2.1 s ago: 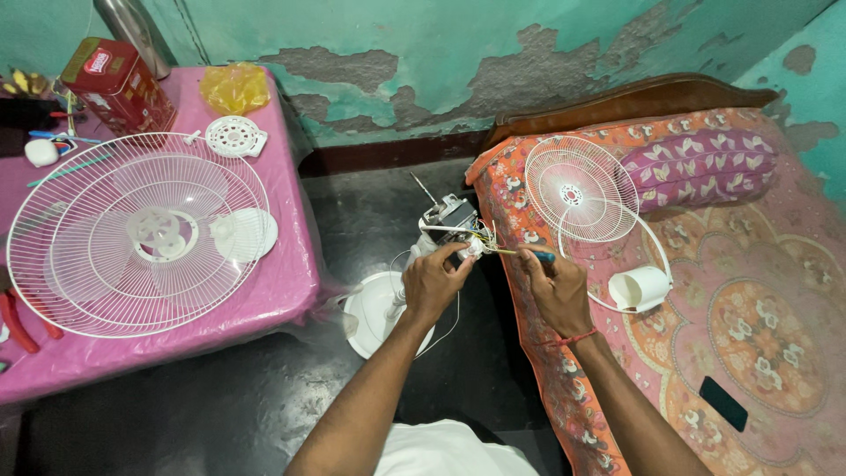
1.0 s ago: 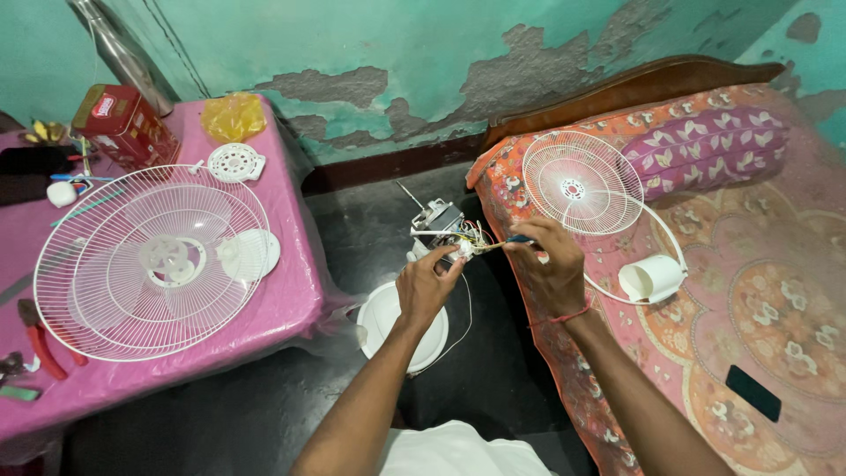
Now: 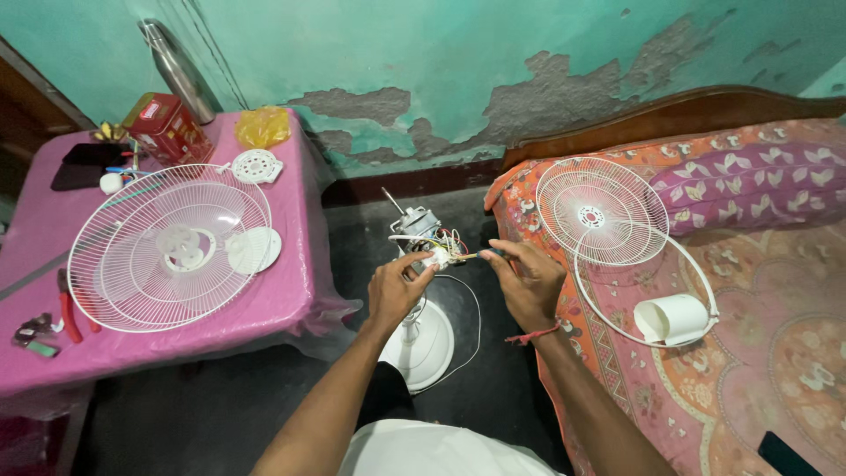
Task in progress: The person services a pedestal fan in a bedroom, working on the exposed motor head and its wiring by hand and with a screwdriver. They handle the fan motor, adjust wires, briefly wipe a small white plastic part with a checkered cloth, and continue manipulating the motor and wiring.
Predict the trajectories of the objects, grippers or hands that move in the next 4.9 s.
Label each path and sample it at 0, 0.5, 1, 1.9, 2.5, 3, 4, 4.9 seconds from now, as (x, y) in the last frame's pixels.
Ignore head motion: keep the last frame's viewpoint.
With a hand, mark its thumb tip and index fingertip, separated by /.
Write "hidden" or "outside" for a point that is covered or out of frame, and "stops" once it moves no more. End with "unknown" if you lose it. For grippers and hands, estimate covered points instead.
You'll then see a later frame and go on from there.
right hand: (486, 254)/(496, 239) (488, 257)/(490, 242) (487, 261)/(490, 248) (483, 261)/(486, 250) (474, 243)/(478, 226) (469, 246)/(478, 227) stops

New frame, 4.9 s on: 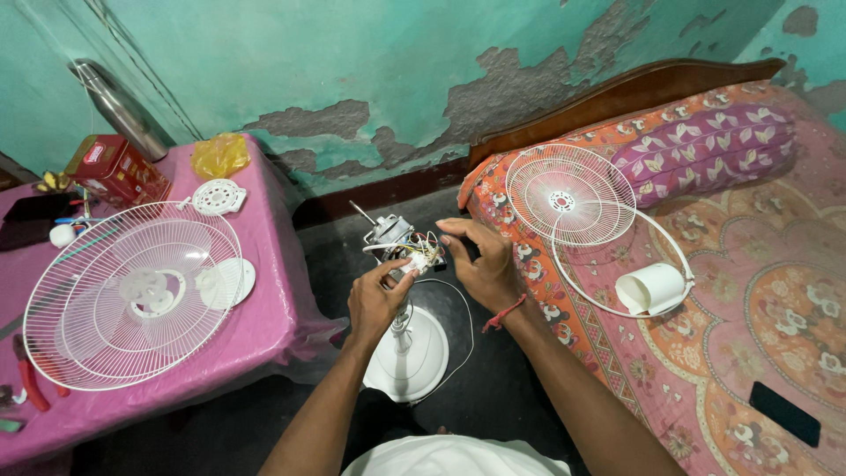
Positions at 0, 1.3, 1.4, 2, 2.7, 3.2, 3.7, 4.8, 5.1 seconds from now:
left hand: (416, 275)/(408, 261) (419, 275)/(411, 261) (419, 275)/(411, 261) (418, 274)/(410, 261) (416, 273)/(407, 260) (429, 274)/(423, 258) (432, 264)/(427, 255) stops
right hand: (442, 240)/(444, 225) (445, 241)/(448, 224) (445, 237)/(450, 221) (450, 237)/(459, 222) (454, 234)/(457, 218) stops

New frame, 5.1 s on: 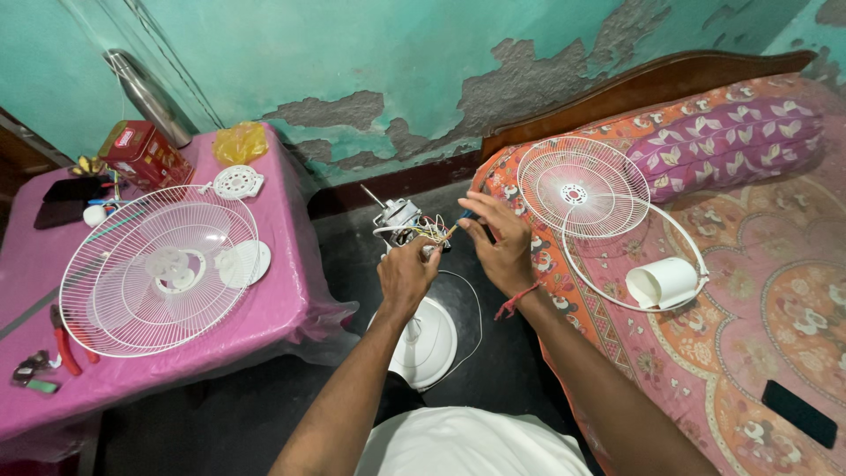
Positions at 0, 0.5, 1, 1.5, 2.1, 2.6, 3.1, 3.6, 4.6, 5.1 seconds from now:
blue-handled screwdriver: (457, 225) (457, 227) (460, 226) (462, 228) (459, 229) (422, 216) (398, 201) (439, 229) (581, 316) (549, 274)
left hand: (439, 251)/(436, 243) (439, 250)/(434, 243) (440, 250)/(436, 243) (443, 251)/(436, 244) (439, 250)/(433, 245) (265, 288)/(261, 286) (68, 364)/(79, 369) (100, 314)/(109, 318) (256, 256)/(261, 248) (394, 275)/(394, 267)
right hand: (464, 222)/(466, 200) (467, 219)/(470, 201) (476, 217)/(472, 200) (479, 218)/(473, 204) (477, 221)/(473, 208) (439, 185)/(438, 163) (409, 170)/(410, 155) (450, 199)/(460, 188) (626, 306)/(638, 294) (524, 278)/(526, 263)

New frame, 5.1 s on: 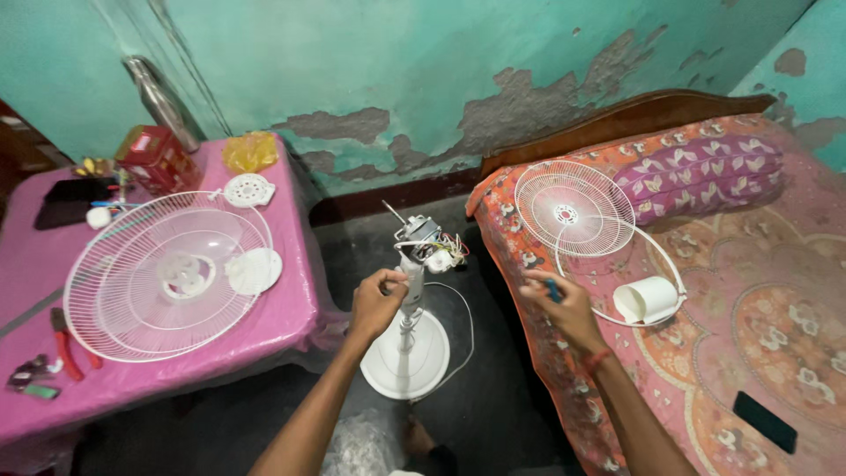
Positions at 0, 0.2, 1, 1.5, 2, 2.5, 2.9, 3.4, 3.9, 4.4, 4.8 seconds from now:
blue-handled screwdriver: (551, 290) (522, 275) (461, 259) (455, 255) (451, 257) (451, 258) (448, 261) (442, 265) (396, 262) (314, 321) (318, 320)
small white plastic part: (439, 262) (439, 262) (438, 265) (432, 269) (427, 271) (428, 270) (430, 267) (380, 288) (354, 321) (254, 376) (209, 373)
left hand: (404, 286)/(403, 279) (429, 288)/(418, 275) (434, 286)/(418, 267) (427, 290)/(409, 270) (426, 289)/(407, 271) (426, 290)/(407, 273) (426, 285)/(407, 273) (361, 307)/(370, 302) (325, 347)/(354, 315) (252, 384)/(293, 364) (235, 380)/(234, 378)
right hand: (529, 293)/(528, 278) (493, 289)/(497, 261) (444, 284)/(437, 259) (442, 282)/(431, 257) (440, 284)/(427, 258) (439, 284)/(426, 258) (437, 286)/(425, 258) (434, 291)/(421, 262) (375, 290)/(355, 286) (273, 346)/(267, 351) (301, 278)/(299, 282)

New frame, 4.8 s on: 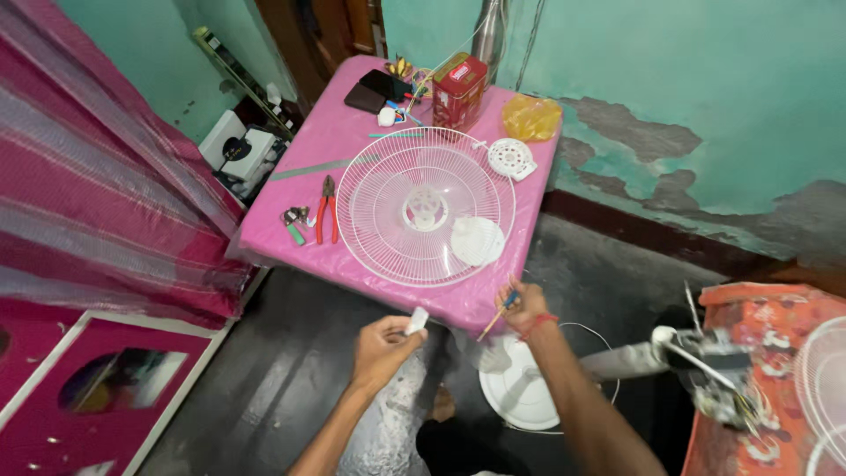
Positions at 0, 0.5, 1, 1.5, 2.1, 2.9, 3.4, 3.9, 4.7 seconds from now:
blue-handled screwdriver: (501, 313) (483, 282) hidden hidden hidden hidden hidden hidden (492, 287)
small white plastic part: (416, 321) (403, 284) (430, 275) outside outside outside outside outside outside
left hand: (423, 331)/(419, 324) (404, 293)/(400, 290) (421, 289)/(427, 281) outside outside outside outside outside outside
right hand: (511, 266)/(505, 267) (499, 272)/(497, 271) (537, 354)/(540, 341) outside outside outside outside outside outside

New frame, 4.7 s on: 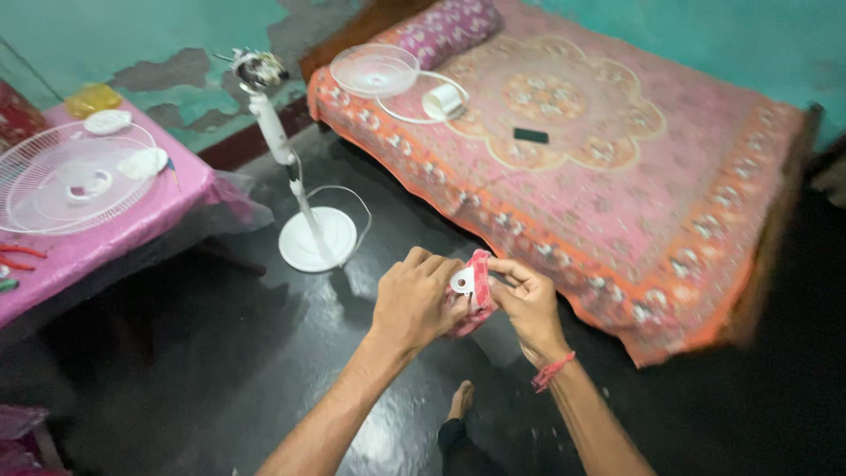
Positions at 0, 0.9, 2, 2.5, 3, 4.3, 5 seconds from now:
small white plastic part: (463, 282) (392, 117) hidden (332, 30) (332, 31) (346, 41) (345, 50)
red checkered cloth: (477, 297) (385, 173) (356, 99) (343, 78) (351, 98) (357, 98) (362, 104)
left hand: (463, 301)/(460, 266) (361, 153)/(363, 161) (321, 22)/(320, 28) (321, 22)/(322, 24) (319, 23)/(319, 24) (343, 31)/(335, 27) (335, 41)/(334, 42)
right hand: (486, 280)/(479, 260) (402, 106)/(393, 102) (339, 31)/(333, 28) (337, 18)/(329, 18) (350, 23)/(343, 20) (343, 21)/(342, 22) (352, 26)/(347, 41)

